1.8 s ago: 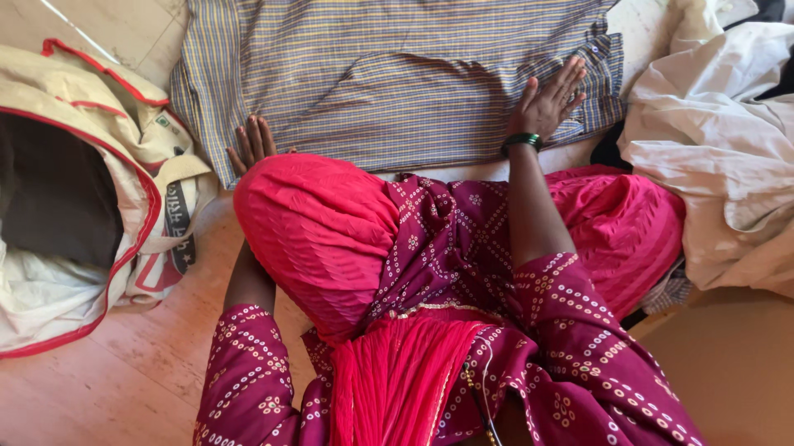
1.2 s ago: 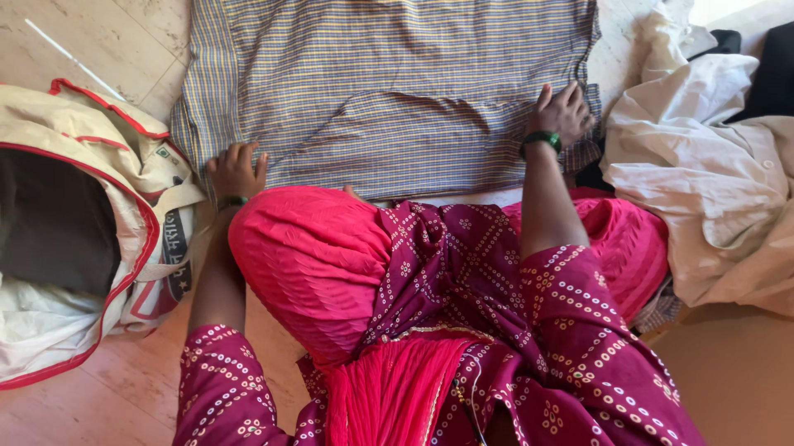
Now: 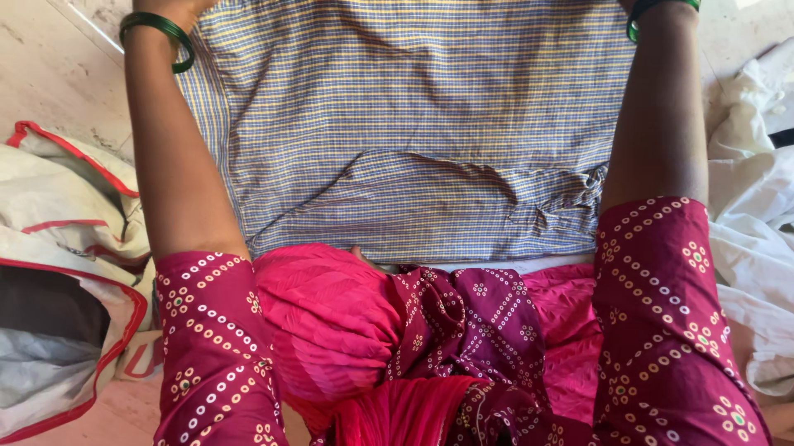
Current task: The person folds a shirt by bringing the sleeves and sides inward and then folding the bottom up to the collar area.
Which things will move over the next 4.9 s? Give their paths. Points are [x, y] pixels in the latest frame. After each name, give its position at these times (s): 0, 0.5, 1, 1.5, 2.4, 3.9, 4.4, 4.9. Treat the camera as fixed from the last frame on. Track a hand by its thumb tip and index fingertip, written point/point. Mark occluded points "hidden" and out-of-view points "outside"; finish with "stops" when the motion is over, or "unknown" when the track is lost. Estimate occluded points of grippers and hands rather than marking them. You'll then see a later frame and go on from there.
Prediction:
blue and yellow checked shirt: hidden [415, 125] [420, 130] [430, 118] [433, 122] [424, 128] [437, 146] [416, 167]

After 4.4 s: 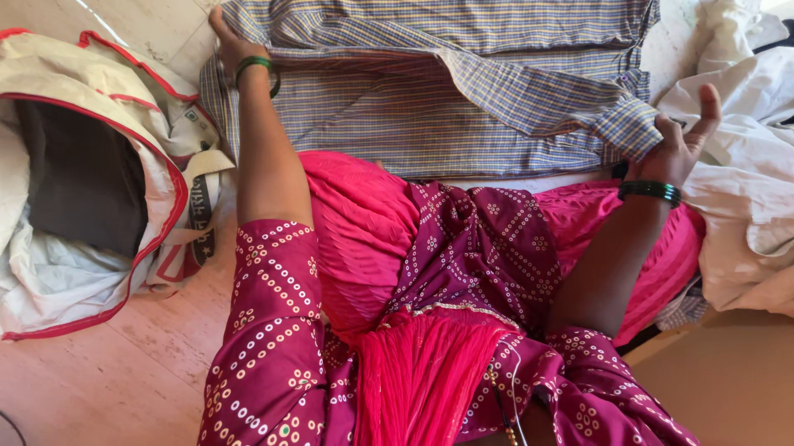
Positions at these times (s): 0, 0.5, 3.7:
blue and yellow checked shirt: [428, 74] [409, 86] [413, 72]
left hand: [254, 52]/[224, 16] [299, 68]/[324, 53] [385, 19]/outside
right hand: [659, 120]/[696, 87] [607, 172]/[622, 162] [503, 14]/outside

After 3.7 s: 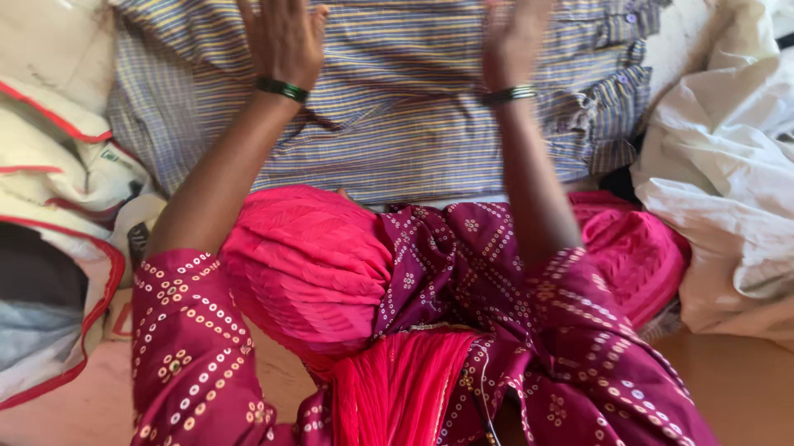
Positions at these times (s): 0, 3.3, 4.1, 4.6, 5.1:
blue and yellow checked shirt: [385, 87] [366, 40] [364, 36] [397, 34] [386, 22]
left hand: [343, 25]/outside [297, 23]/outside unknown
right hand: [491, 6]/outside [383, 22]/outside [381, 24]/outside [511, 28]/outside [576, 87]/[629, 93]

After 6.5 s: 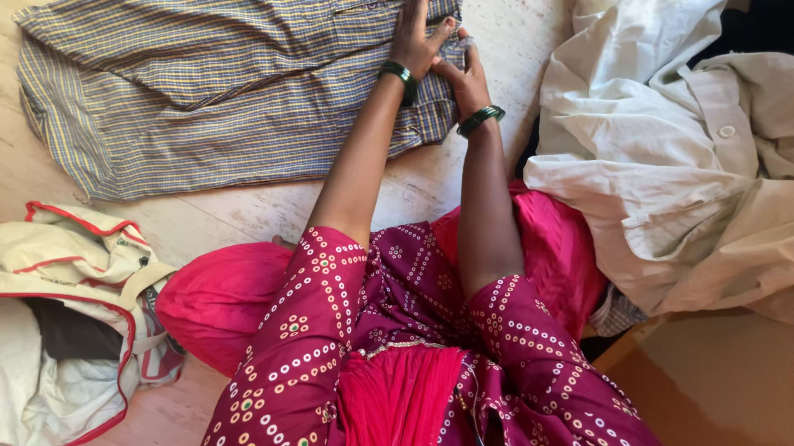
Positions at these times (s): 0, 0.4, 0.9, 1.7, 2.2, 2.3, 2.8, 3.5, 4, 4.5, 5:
blue and yellow checked shirt: [248, 81] [244, 76] [193, 96] [211, 129] [233, 109] [232, 107] [259, 90] [281, 79] [323, 90] [326, 93] [321, 96]
left hand: [449, 24]/outside [423, 13]/outside [291, 52]/[332, 20] unknown
right hand: [436, 65]/[456, 33] [429, 57]/[445, 15] [332, 86]/[329, 5] [228, 77]/[246, 55] [263, 71]/[266, 26] [264, 70]/[261, 19] [329, 99]/[340, 58] [455, 98]/[460, 81] [384, 148]/[396, 100] [383, 152]/[387, 106] [381, 155]/[381, 110]

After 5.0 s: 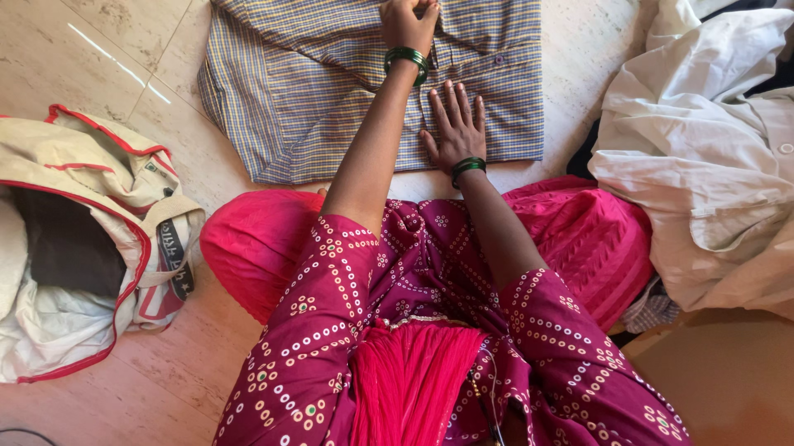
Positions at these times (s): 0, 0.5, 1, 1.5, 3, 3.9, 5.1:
blue and yellow checked shirt: [372, 72] [375, 73] [372, 77] [369, 91] [360, 74] stops
left hand: [437, 4]/[425, 1] outside/[452, 2] [449, 15]/[430, 16] [429, 40]/[423, 54] [494, 78]/[495, 43] unknown
right hand: [421, 131]/[433, 89] [422, 131]/[435, 90] [422, 134]/[434, 94] [435, 89]/[428, 63] [505, 63]/[514, 33] [472, 62]/[484, 25] unknown

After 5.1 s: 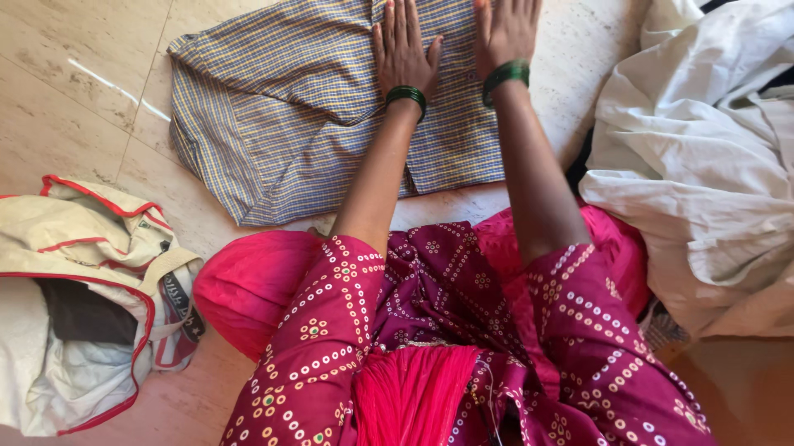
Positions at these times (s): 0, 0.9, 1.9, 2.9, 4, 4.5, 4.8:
left hand: [438, 34]/outside [439, 103]/[422, 64] [434, 77]/[418, 46] [423, 89]/[390, 55] [427, 82]/[398, 45] stops

